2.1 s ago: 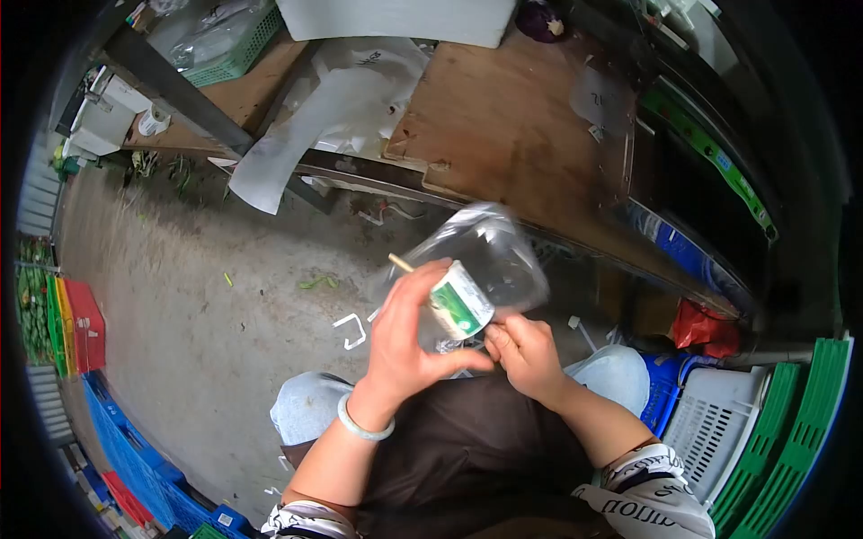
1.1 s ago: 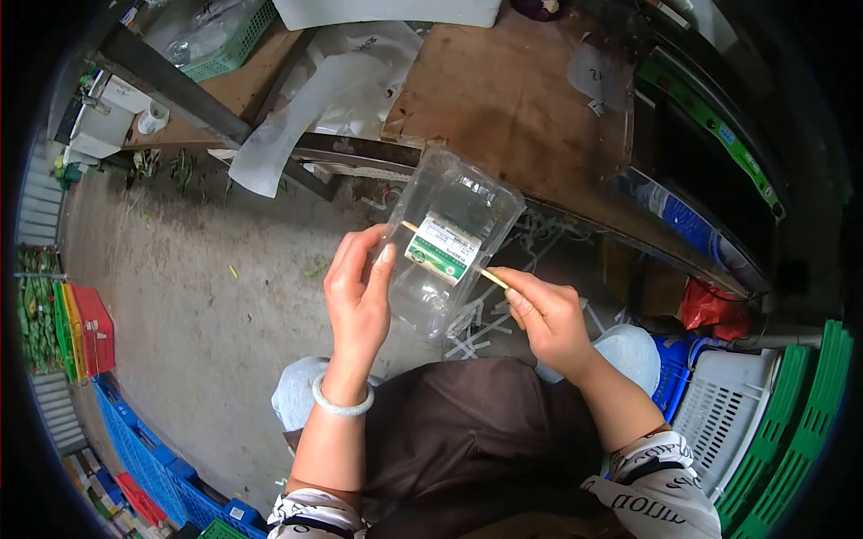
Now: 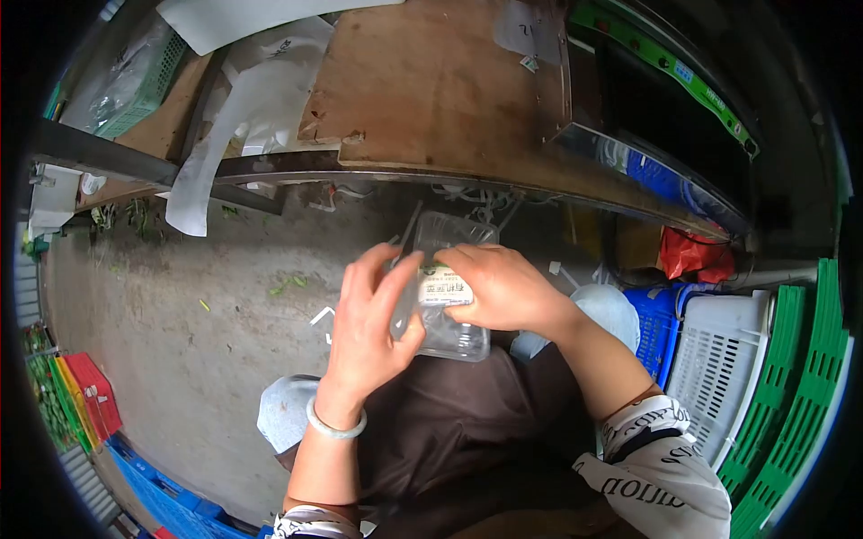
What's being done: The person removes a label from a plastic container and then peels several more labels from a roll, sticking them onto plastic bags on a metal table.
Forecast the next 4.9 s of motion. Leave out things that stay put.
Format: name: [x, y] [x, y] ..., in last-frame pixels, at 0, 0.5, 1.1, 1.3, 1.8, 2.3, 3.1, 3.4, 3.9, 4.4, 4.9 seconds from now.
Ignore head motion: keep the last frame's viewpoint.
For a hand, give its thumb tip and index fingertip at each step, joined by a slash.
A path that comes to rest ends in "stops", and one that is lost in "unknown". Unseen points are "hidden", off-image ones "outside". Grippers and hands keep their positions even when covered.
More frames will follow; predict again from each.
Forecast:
clear plastic container: [452, 287] [472, 335] [468, 358] [462, 349] [415, 288] [425, 285] [425, 285] hidden hidden hidden hidden
roll of green and white labels: [444, 286] [467, 324] [462, 348] [451, 337] [416, 291] hidden hidden hidden hidden hidden hidden
strip of labels on backing paper: hidden hidden hidden hidden hidden [438, 299] [485, 329] hidden hidden hidden hidden
left hand: [413, 304]/[419, 256] [444, 344]/[456, 318] [443, 349]/[456, 334] [434, 323]/[432, 310] [400, 297]/[390, 287] [423, 286]/[417, 272] [451, 392]/[455, 362] [467, 424]/[486, 406] unknown
right hand: [456, 309]/[442, 264] [483, 343]/[465, 315] [481, 367]/[461, 344] [469, 358]/[455, 330] [425, 280]/[405, 280] [432, 306]/[437, 290] [496, 332]/[483, 305] unknown

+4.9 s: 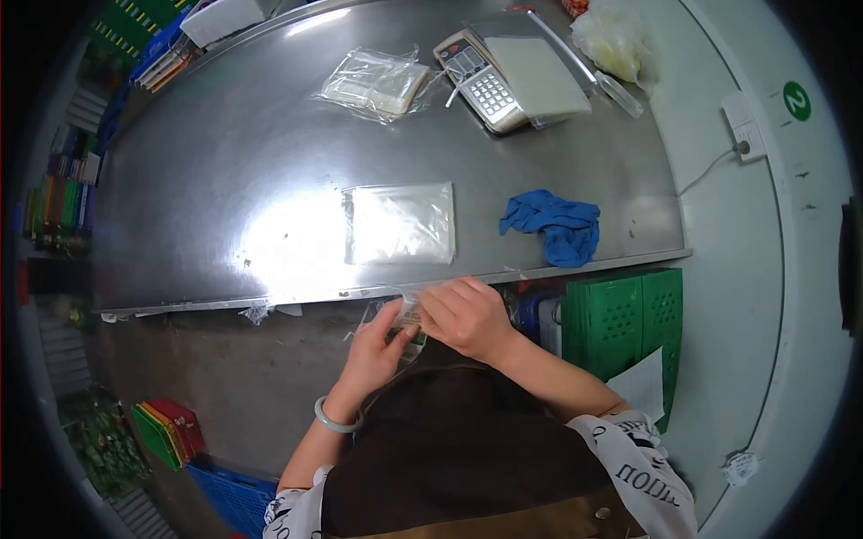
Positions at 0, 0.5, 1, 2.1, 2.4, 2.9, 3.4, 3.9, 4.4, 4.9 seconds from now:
strip of labels on backing paper: [409, 321] [380, 258] [365, 287] [337, 252] [356, 235] [362, 251] [346, 252] [359, 233] [358, 235] [354, 248]
green and white label: hidden hidden [357, 235] [391, 183] [380, 138] [380, 138] [380, 138] [380, 138] hidden hidden
green and white label: hidden hidden hidden [339, 257] [362, 239] [365, 252] [391, 212] [386, 177] [382, 141] [382, 141]
green and white label: hidden hidden hidden hidden hidden hidden [346, 238] [360, 222] [361, 232] [384, 141]
clear plastic bag: [399, 224] [399, 224] [399, 224] [390, 187] [380, 139] [380, 139] [380, 139] hidden hidden hidden
clear plastic bag: hidden hidden hidden hidden [382, 199] [382, 199] [382, 199] [386, 153] [384, 142] [384, 142]
left hand: [413, 330]/[410, 305] [361, 295]/[358, 259] [362, 288]/[367, 258] [338, 251]/[331, 230] [361, 236]/[345, 209] [368, 242]/[369, 247] [347, 252]/[353, 252] [357, 240]/[362, 237] [365, 228]/[363, 233] [358, 244]/[364, 247]
right hand: [426, 315]/[428, 301] [437, 198]/[431, 204] [384, 201]/[389, 193] [423, 181]/[424, 175] [362, 222]/[365, 210] [369, 226]/[376, 220] [402, 214]/[405, 197] [396, 156]/[399, 156] [359, 212]/[368, 210] [402, 204]/[408, 189]

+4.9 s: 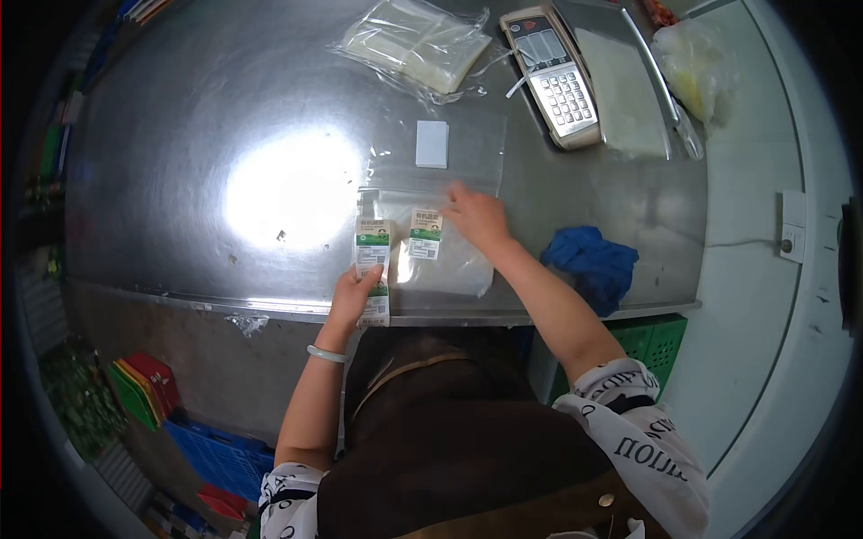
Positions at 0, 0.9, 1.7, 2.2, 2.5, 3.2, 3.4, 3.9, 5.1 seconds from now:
strip of labels on backing paper: [372, 269] [411, 285] [397, 295] [389, 300] [383, 303] [394, 294] [403, 295] [386, 296] [379, 298]
green and white label: [372, 247] [413, 270] [398, 290] [400, 272] [423, 231] [434, 146] [434, 146] [434, 146] hidden
green and white label: hidden hidden hidden hidden [383, 314] [397, 297] [407, 284] [429, 229] [429, 229]
green and white label: hidden hidden hidden hidden hidden hidden hidden [387, 305] [426, 231]
clear plastic bag: hidden [429, 242] [429, 242] [429, 242] [429, 242] [439, 147] [439, 143] [439, 143] hidden
left hand: [379, 268]/[383, 267] [410, 268]/[408, 270] [386, 269]/[386, 279] [369, 269]/[361, 292] [374, 275]/[373, 279] [381, 269]/[387, 260] [385, 272]/[383, 275] [372, 271]/[377, 262] [365, 282]/[370, 265]
right hand: [438, 224]/[449, 204] [420, 254]/[430, 250] [398, 277]/[399, 274] [418, 249]/[422, 241] [428, 228]/[434, 207] [480, 179]/[478, 170] [409, 278]/[412, 277] [450, 241]/[455, 226] [454, 253]/[455, 235]

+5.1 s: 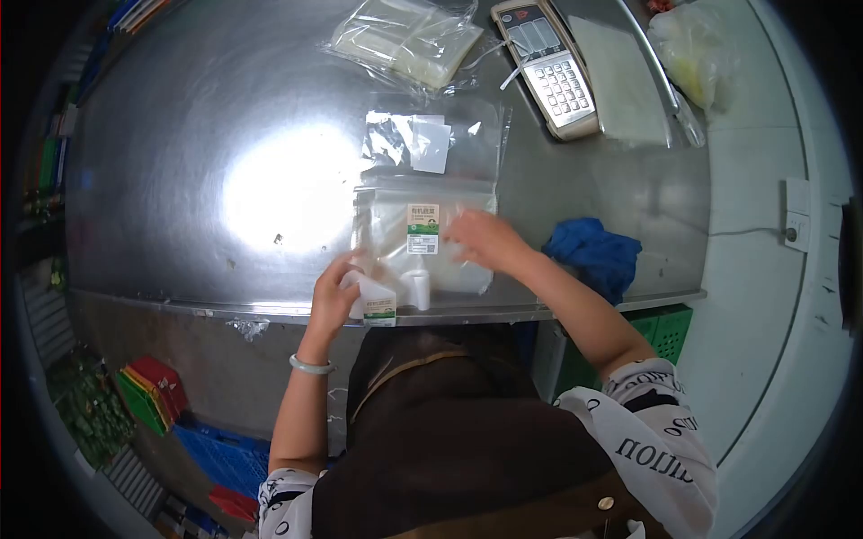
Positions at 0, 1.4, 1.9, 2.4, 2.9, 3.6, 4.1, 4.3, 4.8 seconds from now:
strip of labels on backing paper: [376, 299] [255, 429] outside [294, 461] [398, 314] [377, 311] [399, 310] [392, 298] [381, 303]
green and white label: [380, 311] [424, 235] [424, 235] [424, 235] [424, 235] [424, 235] [424, 235] hidden hidden
green and white label: hidden hidden hidden hidden [404, 319] [385, 312] [405, 301] [423, 235] [424, 236]
green and white label: hidden hidden hidden hidden hidden hidden hidden [398, 288] [385, 306]
clear plastic bag: hidden [425, 240] [425, 240] [425, 240] [425, 240] [424, 242] [434, 145] stops
left hand: [362, 283]/[366, 266] [260, 524]/[248, 503] outside [282, 455]/[283, 439] [395, 300]/[392, 295] [367, 290]/[358, 293] [391, 284]/[387, 286] [378, 280]/[361, 291] [369, 282]/[373, 277]
right hand: [451, 250]/[452, 232] [461, 266]/[460, 253] [443, 255]/[431, 244] [434, 257]/[429, 246] [439, 251]/[438, 243] [461, 258]/[460, 250] [409, 294]/[409, 284] [424, 228]/[432, 220] [457, 263]/[454, 249]

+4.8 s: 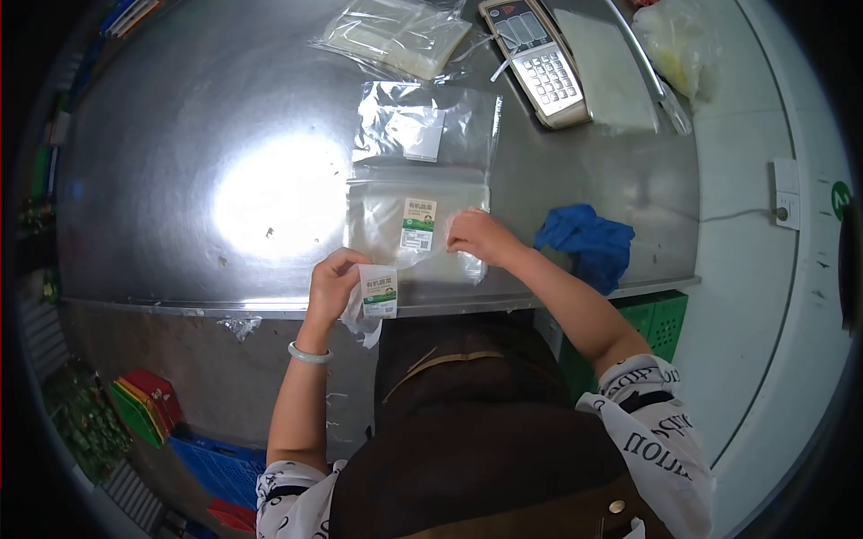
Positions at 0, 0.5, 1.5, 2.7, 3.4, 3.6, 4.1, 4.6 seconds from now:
strip of labels on backing paper: [376, 292] [396, 286] [391, 279] [391, 275] [387, 288] [386, 286] [399, 279] [382, 285]
green and white label: [380, 295] [403, 274] hidden hidden hidden hidden hidden hidden
green and white label: hidden hidden [395, 277] [429, 137] hidden hidden hidden hidden
green and white label: hidden hidden hidden [394, 273] [415, 222] [415, 222] [415, 222] hidden
green and white label: hidden hidden hidden hidden [389, 297] [388, 290] [406, 252] [417, 218]
clear plastic bag: [419, 230] [427, 129] hidden hidden hidden hidden hidden hidden
clear plastic bag: hidden [420, 230] [434, 131] hidden hidden hidden hidden hidden
clear plastic bag: hidden hidden [424, 231] [429, 132] [428, 126] [428, 126] hidden hidden
clear plastic bag: hidden hidden hidden [421, 230] [421, 230] [419, 229] [428, 127] [428, 127]
left hand: [364, 271]/[368, 266] [389, 254]/[386, 255] [382, 247]/[386, 242] [380, 241]/[383, 236] [373, 259]/[372, 256] [372, 262]/[373, 259] [388, 244]/[386, 250] [368, 259]/[372, 249]
right hand: [452, 251]/[448, 237] [407, 262]/[410, 259] [470, 171]/[470, 158] [465, 172]/[464, 168] [449, 250]/[449, 231] [449, 238]/[447, 228] [411, 240]/[415, 236] [449, 249]/[447, 235]

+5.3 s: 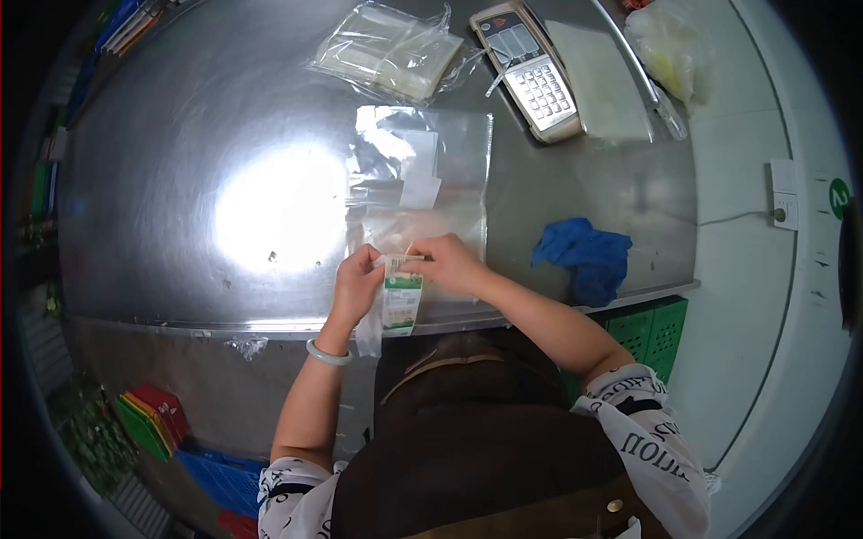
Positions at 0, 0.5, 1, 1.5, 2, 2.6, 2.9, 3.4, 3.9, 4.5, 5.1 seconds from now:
green and white label: [402, 280] [415, 239] [415, 239] hidden hidden hidden hidden hidden hidden hidden hidden
green and white label: hidden [385, 317] [396, 292] [409, 244] [407, 243] [407, 243] hidden hidden hidden hidden hidden
green and white label: hidden hidden hidden [400, 295] [391, 316] [400, 287] [413, 246] [414, 243] [414, 243] hidden hidden
green and white label: hidden hidden hidden hidden hidden hidden [397, 300] [388, 317] [400, 290] [408, 239] [408, 239]
clear plastic bag: hidden [416, 251] [420, 153] [421, 151] [421, 151] hidden hidden hidden hidden hidden hidden
clear plastic bag: hidden hidden [418, 251] [418, 251] [417, 251] [423, 151] [423, 151] [423, 151] hidden hidden hidden
clear plastic bag: hidden hidden hidden hidden hidden [420, 251] [420, 251] [417, 252] [420, 152] stops
left hand: [388, 265]/[383, 269] [375, 274]/[373, 273] [379, 259]/[381, 251] [379, 281]/[359, 290] [376, 287]/[372, 288] [386, 263]/[391, 258] [377, 276]/[364, 288] [372, 288]/[374, 285] [386, 262]/[389, 260] [376, 280]/[370, 283] [371, 280]/[369, 277]
right hand: [405, 271]/[410, 263] [442, 251]/[448, 235] [474, 179]/[473, 175] [414, 239]/[418, 220] [445, 273]/[447, 263] [422, 238]/[422, 225] [416, 236]/[423, 230] [443, 274]/[444, 262] [421, 240]/[422, 229] [428, 234]/[432, 217] [444, 263]/[448, 257]

